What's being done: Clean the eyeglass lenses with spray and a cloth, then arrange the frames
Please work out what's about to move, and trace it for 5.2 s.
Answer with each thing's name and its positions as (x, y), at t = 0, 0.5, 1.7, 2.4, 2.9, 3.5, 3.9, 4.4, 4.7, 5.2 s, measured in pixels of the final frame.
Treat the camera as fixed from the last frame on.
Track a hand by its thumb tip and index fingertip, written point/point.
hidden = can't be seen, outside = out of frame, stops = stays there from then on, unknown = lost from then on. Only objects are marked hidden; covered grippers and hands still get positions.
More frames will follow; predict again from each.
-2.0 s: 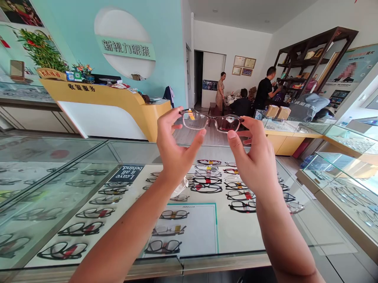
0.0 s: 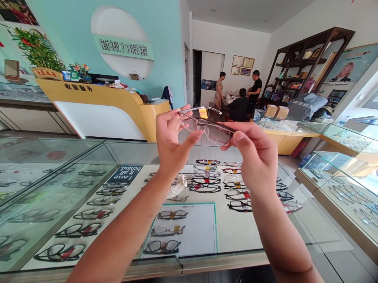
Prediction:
clear-rimmed eyeglasses with orange tag: (206, 128) (212, 135) (216, 130) (212, 133) (208, 174) (209, 200) (206, 200) stops
black-rimmed eyeglasses with red tag: (205, 188) (205, 188) (205, 188) (205, 188) (205, 188) (205, 188) (205, 188) (205, 188) (212, 185) (210, 139)
left hand: (201, 138)/(182, 114) (215, 146)/(197, 116) (204, 134)/(201, 136) (217, 138)/(211, 142) (210, 180)/(208, 182) (203, 198)/(206, 200) (203, 200)/(204, 200) (204, 187)/(207, 187) (204, 185)/(206, 185) (208, 139)/(200, 141)
right hand: (235, 132)/(224, 129) (223, 141)/(218, 139) (223, 137)/(221, 139) (214, 148)/(208, 147) (234, 147)/(224, 139) (226, 153)/(223, 155) (228, 156)/(222, 156) (228, 159)/(220, 160) (226, 157)/(217, 160) (223, 148)/(216, 148)

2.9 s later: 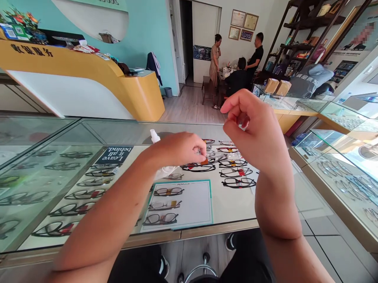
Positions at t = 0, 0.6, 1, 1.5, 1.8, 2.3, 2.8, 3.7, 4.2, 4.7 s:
clear-rimmed eyeglasses with orange tag: (198, 154) (200, 180) (197, 180) stops
black-rimmed eyeglasses with red tag: (198, 167) (198, 167) (198, 167) (198, 167) (204, 166) (193, 104) hidden (193, 97) (184, 83) (167, 75)
left hand: (202, 160)/(200, 162) (196, 178)/(199, 179) (195, 179)/(197, 179) (197, 166)/(200, 166) (196, 165)/(199, 165) (196, 112)/(187, 115) (205, 113)/(191, 116) (195, 113)/(186, 111) (193, 102)/(183, 106) (178, 93)/(172, 101)
right hand: (229, 121)/(217, 112) (220, 129)/(215, 131) (222, 133)/(214, 133) (222, 137)/(211, 137) (219, 134)/(208, 138) (215, 123)/(207, 122) (208, 122)/(211, 127) (242, 101)/(238, 99) (207, 118)/(215, 130) (249, 89)/(244, 91)

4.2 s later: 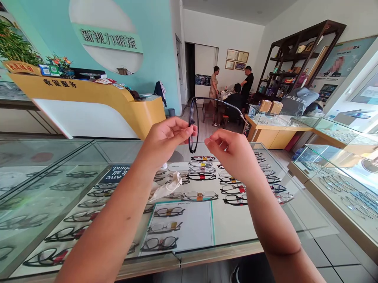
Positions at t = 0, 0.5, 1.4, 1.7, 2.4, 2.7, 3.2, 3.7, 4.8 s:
black-rimmed eyeglasses with red tag: (195, 124) (185, 120) (201, 135) (201, 130) (208, 133) (190, 117) (192, 120) (209, 126) (203, 160)
small white spray bottle: (164, 166) (164, 166) hidden hidden hidden hidden hidden hidden (173, 165)
left hand: (198, 129)/(189, 131) (187, 123)/(181, 128) (200, 140)/(195, 138) (204, 135)/(197, 137) (210, 139)/(202, 140) (192, 122)/(186, 127) (194, 124)/(188, 125) (189, 132)/(189, 129) (168, 146)/(178, 164)
right hand: (209, 141)/(215, 150) (240, 118)/(237, 120) (238, 118)/(240, 118) (215, 134)/(217, 134) (212, 139)/(214, 112) (219, 134)/(223, 109) (205, 140)/(208, 125) (201, 147)/(198, 141) (202, 163)/(198, 168)

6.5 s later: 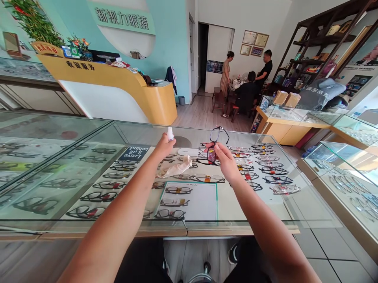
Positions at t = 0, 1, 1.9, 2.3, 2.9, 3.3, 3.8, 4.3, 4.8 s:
black-rimmed eyeglasses with red tag: (215, 145) (215, 146) (215, 145) (214, 145) (213, 145) (211, 147) (207, 149) (202, 155) (203, 155)
cream cleaning cloth: (176, 167) hidden (170, 150) (174, 153) (177, 152) (181, 155) (185, 154) (186, 153) (188, 153)
right hand: (214, 143)/(205, 149) (214, 144)/(206, 149) (215, 143)/(205, 149) (214, 144)/(205, 148) (213, 145)/(205, 152) (211, 147)/(206, 156) (207, 150)/(200, 158) (201, 156)/(195, 167) (202, 155)/(196, 166)

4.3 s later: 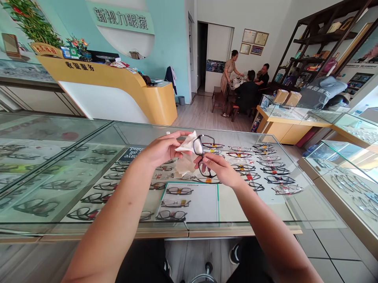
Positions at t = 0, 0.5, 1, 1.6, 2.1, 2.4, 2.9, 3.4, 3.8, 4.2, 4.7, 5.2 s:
black-rimmed eyeglasses with red tag: (203, 156) (204, 155) (210, 150) (218, 144) (219, 143) (219, 143) (218, 143) (216, 143) (217, 143) (216, 143) stops
cream cleaning cloth: (187, 153) (189, 154) (192, 155) (197, 161) (201, 163) (206, 163) stops
left hand: (184, 145)/(192, 135) (191, 148)/(195, 136) (192, 144)/(191, 138) (207, 152)/(203, 146) (212, 157)/(206, 146) (216, 157)/(213, 152) (217, 160)/(218, 157) (217, 159)/(220, 151) (217, 158)/(219, 152) (218, 159)/(216, 161) (216, 154)/(215, 159) (213, 150)/(214, 159)
right hand: (202, 157)/(196, 167) (203, 156)/(197, 167) (211, 150)/(200, 158) (219, 144)/(209, 149) (216, 146)/(211, 154) (217, 145)/(208, 148) (218, 146)/(207, 145) (217, 146)/(206, 145) (217, 145)/(206, 144) (216, 145)/(205, 145) (207, 157)/(203, 145) (209, 152)/(201, 146)

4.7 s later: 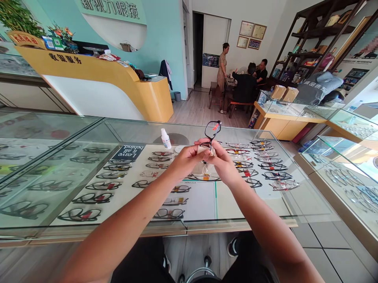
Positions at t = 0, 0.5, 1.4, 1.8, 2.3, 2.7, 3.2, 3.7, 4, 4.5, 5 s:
left hand: (213, 151)/(212, 157) (210, 147)/(211, 156) (208, 148)/(212, 152) (208, 149)/(208, 155) (207, 147)/(205, 155) (209, 149)/(206, 156) (211, 156)/(208, 158) (213, 159)/(213, 154) (212, 156)/(209, 153) (208, 146)/(202, 155) (209, 153)/(213, 151)
right hand: (203, 155)/(199, 142) (206, 149)/(198, 143) (210, 147)/(202, 140) (211, 145)/(200, 142) (208, 147)/(197, 146) (208, 147)/(196, 148) (211, 143)/(199, 147) (214, 141)/(202, 143) (211, 143)/(199, 145) (207, 146)/(196, 153) (214, 142)/(204, 143)

